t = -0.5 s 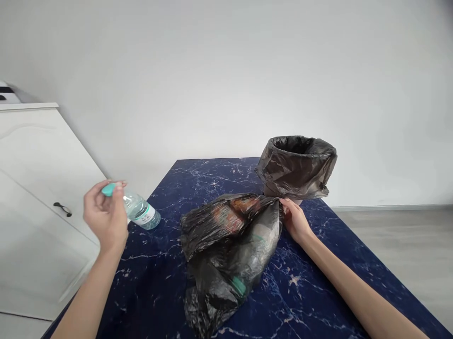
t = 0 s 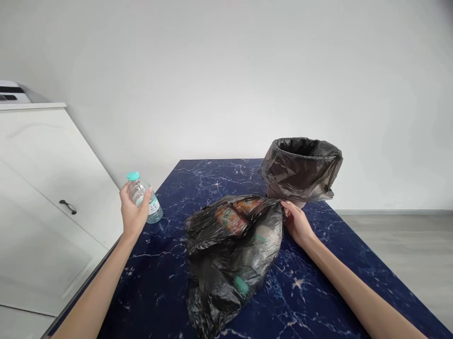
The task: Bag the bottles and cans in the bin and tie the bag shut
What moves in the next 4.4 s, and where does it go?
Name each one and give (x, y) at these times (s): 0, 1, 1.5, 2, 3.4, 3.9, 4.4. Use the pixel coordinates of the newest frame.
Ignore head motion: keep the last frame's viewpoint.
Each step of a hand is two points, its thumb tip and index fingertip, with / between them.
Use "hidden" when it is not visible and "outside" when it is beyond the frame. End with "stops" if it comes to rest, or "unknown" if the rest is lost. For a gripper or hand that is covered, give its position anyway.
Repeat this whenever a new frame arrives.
clear water bottle with teal cap: (255, 256) hidden hidden hidden (119, 231) (123, 221) (126, 221)
left hand: (153, 190)/(133, 182) (181, 239)/(199, 237) (214, 280)/(220, 302) (239, 284)/(241, 272) (106, 213)/(89, 209) (121, 195)/(108, 194) (107, 222)/(57, 208)
right hand: (281, 203)/(286, 212) (279, 203)/(283, 212) (279, 203)/(283, 211) (277, 204)/(281, 213) (287, 202)/(296, 211) stops

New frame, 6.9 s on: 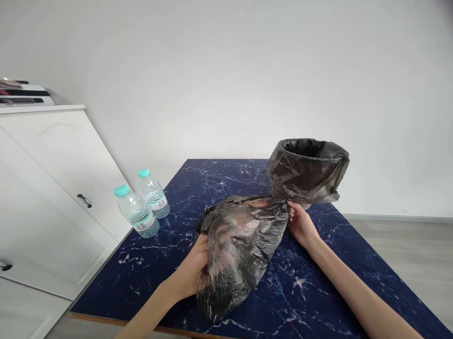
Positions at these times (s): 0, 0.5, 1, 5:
orange soda can: hidden hidden (218, 229) (172, 205)
loose black plastic bag: (239, 249) (239, 239) (245, 243) (223, 256)
right hand: (287, 202)/(295, 212) (287, 201)/(295, 211) (298, 200)/(306, 209) (274, 212)/(281, 217)

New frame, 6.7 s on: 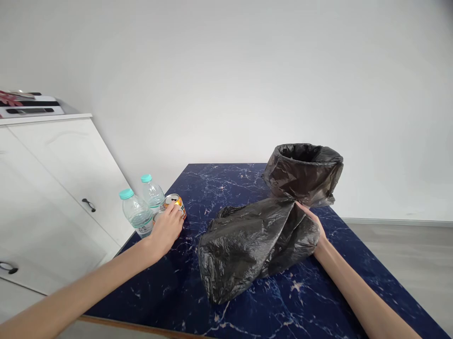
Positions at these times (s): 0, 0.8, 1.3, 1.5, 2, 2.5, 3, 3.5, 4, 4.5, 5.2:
loose black plastic bag: (255, 245) (264, 245) (269, 254) (263, 256) (253, 253) (252, 262) (252, 283) (248, 272) (241, 271) (250, 272) (252, 269)
left hand: (176, 234)/(186, 229) (243, 268)/(241, 245) (230, 279)/(236, 256) (240, 290)/(244, 262) (207, 278)/(199, 266) (199, 278)/(195, 293) (196, 295)/(198, 272) (232, 251)/(224, 235) (237, 229)/(235, 216) (211, 320)/(219, 273) (201, 242)/(205, 230)
right hand: (293, 205)/(288, 201) (288, 211)/(286, 209) (314, 243)/(321, 234) (303, 259)/(302, 236) (283, 289)/(278, 256) (285, 289)/(280, 256) (288, 295)/(279, 262) (272, 287)/(268, 254) (269, 283)/(267, 252) (296, 293)/(289, 259) (312, 302)/(309, 301)

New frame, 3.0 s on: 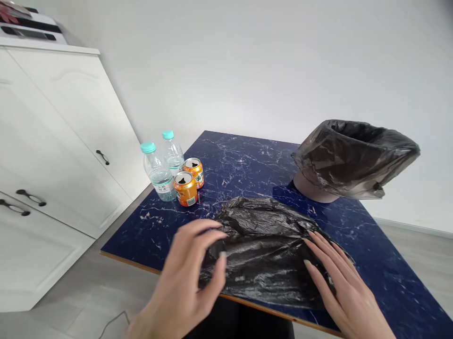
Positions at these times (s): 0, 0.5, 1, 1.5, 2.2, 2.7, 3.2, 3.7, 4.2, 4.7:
loose black plastic bag: (269, 252) (265, 242) (257, 239) (269, 243) (279, 242) (277, 237) (281, 234) (275, 230) (273, 227) (262, 224)
left hand: (223, 256)/(229, 236) (250, 221)/(241, 204) (255, 200)/(253, 188) (227, 276)/(240, 238) (228, 207)/(233, 196) (277, 240)/(269, 221) (273, 235)/(273, 214) (266, 228)/(267, 210) (271, 230)/(273, 209) (225, 225)/(232, 206)
right hand: (308, 269)/(304, 239) (286, 258)/(288, 229) (284, 255)/(286, 228) (310, 267)/(311, 238) (333, 280)/(325, 277) (327, 239)/(324, 237) (293, 253)/(292, 227) (297, 245)/(292, 221) (297, 241)/(291, 219) (293, 234)/(288, 214)

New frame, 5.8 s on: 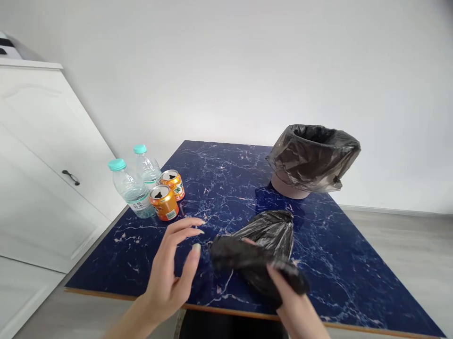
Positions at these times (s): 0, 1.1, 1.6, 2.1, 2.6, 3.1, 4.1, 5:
loose black plastic bag: hidden (285, 228) (325, 228) (328, 234) stops
small bin with black liner: (311, 160) (311, 160) (311, 160) (311, 160) (311, 160) (311, 160) (304, 160) (253, 178)
left hand: (194, 249)/(203, 238) (259, 237)/(266, 223) (238, 217)/(245, 216) (234, 214)/(241, 211) (230, 210)/(236, 202) (230, 211)/(235, 202) (226, 208)/(230, 200) (206, 192)/(201, 178)

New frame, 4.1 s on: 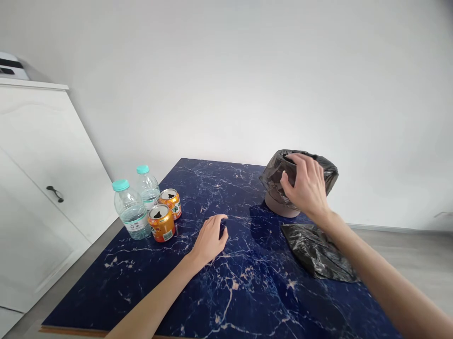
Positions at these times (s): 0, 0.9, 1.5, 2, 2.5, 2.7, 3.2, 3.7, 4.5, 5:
clear water bottle with teal cap: (149, 187) (149, 187) (149, 187) (149, 187) (149, 187) (149, 188) (147, 173) (280, 116) (237, 187) (241, 188)
small bin with black liner: (296, 183) (253, 199) (252, 200) (247, 207) stops
left hand: (225, 228)/(229, 219) (207, 212)/(202, 197) (213, 214)/(217, 200) (188, 227)/(193, 210) (151, 175)/(138, 159) (154, 170)/(144, 158) (150, 154)/(151, 146) (282, 90)/(295, 30) (247, 180)/(247, 172) (246, 158)/(235, 163)
right hand: (284, 174)/(285, 156) (278, 196)/(271, 194) (288, 167)/(277, 158) (286, 160)/(274, 153) (297, 170)/(285, 164) (299, 180)/(286, 179) (281, 174)/(265, 171) (282, 153)/(259, 156) (287, 149)/(263, 151) (288, 148)/(262, 153)

